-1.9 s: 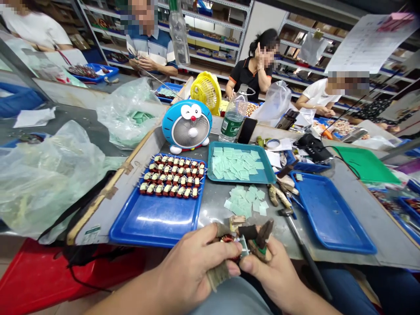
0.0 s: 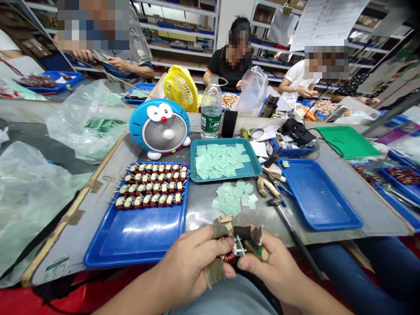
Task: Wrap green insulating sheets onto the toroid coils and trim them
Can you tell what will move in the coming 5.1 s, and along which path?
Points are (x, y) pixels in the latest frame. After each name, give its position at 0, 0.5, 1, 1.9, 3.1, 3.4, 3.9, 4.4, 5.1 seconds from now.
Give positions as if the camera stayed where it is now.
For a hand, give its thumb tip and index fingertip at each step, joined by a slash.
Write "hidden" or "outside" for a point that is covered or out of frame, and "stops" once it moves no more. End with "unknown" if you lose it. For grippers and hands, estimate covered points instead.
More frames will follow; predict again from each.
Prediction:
copper-wound toroid coil: (231, 250) (212, 235) (217, 247) (234, 246) (237, 257) (239, 251) (235, 252) (234, 254) (221, 269)
pliers with wrapped handles: (255, 244) (242, 235) (237, 249) (264, 245) (269, 254) (271, 246) (272, 268) (258, 269) (244, 280)
left hand: (233, 274)/(239, 246) (207, 229)/(212, 241) (211, 237)/(215, 249) (238, 284)/(246, 245) (248, 291)/(249, 245) (244, 283)/(246, 245) (235, 270)/(237, 230) (229, 250)/(233, 263) (216, 260)/(217, 277)
right hand: (237, 264)/(230, 238) (227, 255)/(222, 224) (221, 263)/(216, 233) (245, 267)/(244, 237) (251, 267)/(251, 238) (249, 261)/(251, 231) (248, 268)/(246, 243) (241, 266)/(241, 246) (227, 279)/(221, 257)

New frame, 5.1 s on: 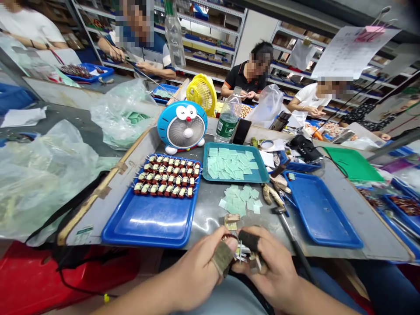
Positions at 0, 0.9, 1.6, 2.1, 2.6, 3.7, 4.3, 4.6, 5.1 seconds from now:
copper-wound toroid coil: (238, 249) (216, 223) (227, 222) (230, 219) (225, 221) (228, 231) (228, 226) (229, 227) (225, 222)
pliers with wrapped handles: (257, 261) (253, 240) (255, 248) (252, 247) (245, 249) (243, 250) (243, 244) (247, 244) (240, 238)
left hand: (236, 238)/(232, 257) (215, 211)/(221, 230) (225, 212)/(229, 227) (227, 212)/(236, 218) (226, 217)/(230, 217) (232, 240)/(231, 235) (236, 235)/(237, 225) (234, 228)/(238, 233) (229, 222)/(229, 228)
right hand: (240, 260)/(239, 239) (239, 246)/(236, 238) (251, 247)/(241, 241) (246, 258)/(239, 252) (242, 270)/(236, 248) (235, 261)/(233, 248) (233, 255)/(233, 240) (238, 262)/(237, 257) (233, 247)/(231, 239)

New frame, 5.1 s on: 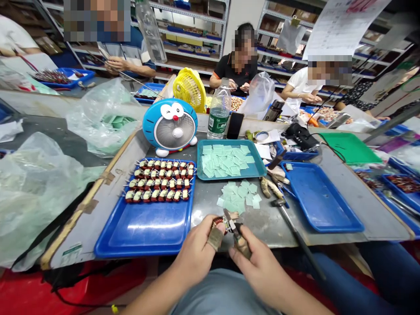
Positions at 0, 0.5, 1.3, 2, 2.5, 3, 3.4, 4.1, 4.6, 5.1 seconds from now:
copper-wound toroid coil: (222, 226) (222, 227) (221, 235) (219, 227) (213, 226) (207, 225) (206, 218) (225, 212) (235, 217) (232, 225)
pliers with wrapped handles: (239, 239) (237, 241) (239, 251) (235, 241) (234, 245) (228, 242) (227, 232) (250, 233) (252, 232) (247, 241)
left hand: (225, 225)/(226, 231) (225, 228)/(226, 235) (224, 234)/(225, 247) (222, 226)/(228, 228) (218, 227)/(221, 229) (211, 225)/(213, 228) (209, 219)/(213, 216) (228, 221)/(224, 204) (238, 221)/(239, 219) (242, 236)/(239, 228)
right hand: (232, 249)/(230, 241) (234, 256)/(229, 246) (240, 290)/(239, 275) (229, 258)/(223, 248) (228, 262)/(227, 256) (225, 256)/(224, 255) (227, 236)/(227, 235) (247, 244)/(240, 227) (247, 244)/(242, 233) (245, 255)/(239, 242)

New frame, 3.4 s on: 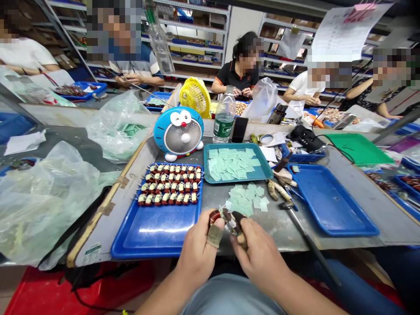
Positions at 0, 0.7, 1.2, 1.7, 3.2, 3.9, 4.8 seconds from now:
copper-wound toroid coil: (218, 219) (236, 213) (246, 219) (243, 226) (241, 220) (233, 219) (228, 219)
pliers with wrapped handles: (238, 233) (261, 235) (263, 233) (258, 243) (259, 235) (252, 235) (249, 237)
left hand: (221, 220)/(224, 217) (239, 221)/(235, 205) (249, 222)/(250, 220) (254, 237)/(250, 229) (245, 223)/(243, 234) (239, 219)/(238, 227) (234, 219)/(234, 226)
right hand: (238, 237)/(238, 236) (259, 245)/(250, 229) (259, 245)/(253, 234) (257, 257)/(250, 243) (251, 249)/(251, 242) (248, 252)/(246, 245) (248, 249)/(241, 242)

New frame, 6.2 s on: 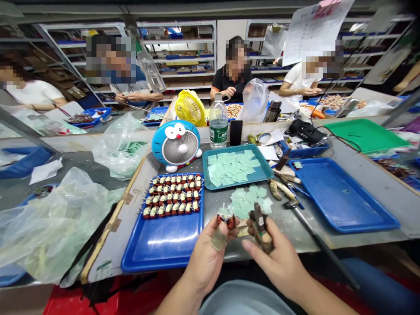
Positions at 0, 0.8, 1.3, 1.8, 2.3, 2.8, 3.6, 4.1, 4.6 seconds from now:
copper-wound toroid coil: (228, 224) (252, 233) (251, 232) (250, 232) (253, 229) (248, 228) (232, 219) (248, 220) (252, 220)
pliers with wrapped handles: (261, 230) (270, 236) (273, 230) (273, 231) (276, 230) (267, 227) (279, 223) (301, 221) (301, 221)
left hand: (226, 222)/(234, 217) (251, 232)/(253, 236) (250, 238)/(245, 219) (248, 245)/(246, 221) (251, 243)/(246, 220) (247, 234)/(244, 219) (233, 224)/(226, 209) (249, 225)/(241, 207) (255, 227)/(246, 211)
right hand: (247, 240)/(248, 224) (257, 243)/(254, 226) (259, 241)/(253, 223) (259, 243)/(254, 226) (262, 240)/(256, 223) (254, 240)/(251, 217) (276, 234)/(278, 226) (268, 232)/(259, 215) (262, 227)/(252, 210)

